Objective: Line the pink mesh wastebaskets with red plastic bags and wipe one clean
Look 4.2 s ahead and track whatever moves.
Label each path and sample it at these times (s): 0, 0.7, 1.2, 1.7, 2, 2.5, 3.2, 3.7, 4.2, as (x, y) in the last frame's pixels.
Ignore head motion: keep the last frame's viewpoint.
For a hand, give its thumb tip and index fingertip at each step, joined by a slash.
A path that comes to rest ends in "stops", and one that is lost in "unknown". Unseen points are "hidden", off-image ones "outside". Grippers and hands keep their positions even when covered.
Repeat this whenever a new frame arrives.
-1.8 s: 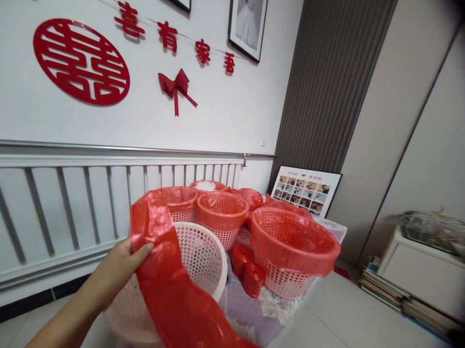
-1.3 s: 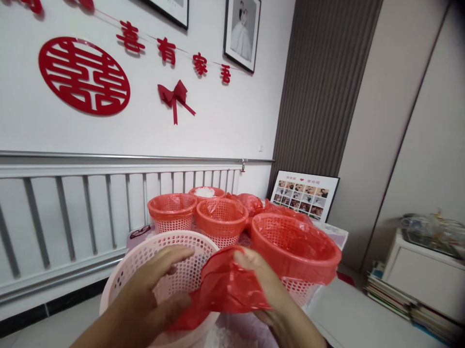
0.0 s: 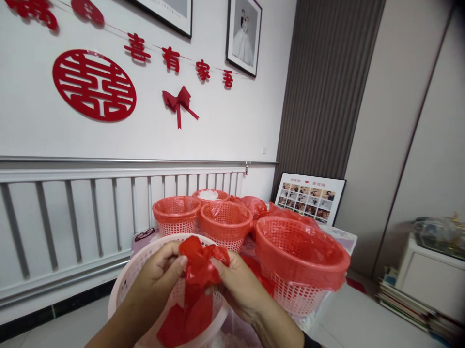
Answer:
red plastic bag: (196, 285) (179, 275) (188, 241) (196, 226) (185, 226) (177, 236) (176, 258) (173, 261) (177, 254)
left hand: (186, 251)/(185, 263) (159, 222)/(161, 228) (138, 215)/(150, 208) (161, 231)/(165, 226) (152, 225)/(155, 221) (171, 262)/(175, 244) (145, 230)/(149, 226) (140, 234)/(145, 232) (149, 250)/(155, 259)
right hand: (205, 256)/(201, 265) (175, 310)/(174, 264) (216, 234)/(212, 234) (229, 229)/(222, 222) (200, 267)/(194, 254) (211, 225)/(205, 222) (201, 255)/(194, 240) (213, 243)/(199, 248) (209, 216)/(205, 221)

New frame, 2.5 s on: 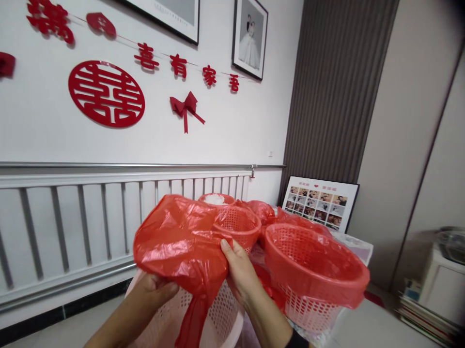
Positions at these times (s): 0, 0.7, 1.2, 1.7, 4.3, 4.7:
red plastic bag: (187, 247) (186, 272) (183, 274) (188, 267) (213, 270) (206, 276)
left hand: (183, 276)/(185, 256) (155, 241)/(159, 235) (151, 245)/(155, 241) (159, 261)/(165, 270) (199, 274)/(200, 274) (186, 259)/(190, 275)
right hand: (222, 238)/(215, 233) (213, 271)/(205, 253) (224, 257)/(210, 260) (221, 229)/(216, 233) unknown

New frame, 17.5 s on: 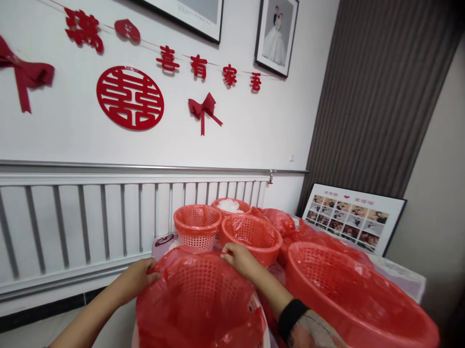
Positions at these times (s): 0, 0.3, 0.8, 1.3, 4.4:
red plastic bag: (198, 300) (196, 295) (197, 296) (197, 302) (190, 331)
left hand: (162, 277)/(153, 277) (161, 262)/(153, 265) (159, 263)/(154, 261) (153, 292)/(154, 288) (166, 287)/(175, 284)
right hand: (222, 255)/(223, 259) (220, 244)/(225, 252) (218, 246)/(222, 252) unknown

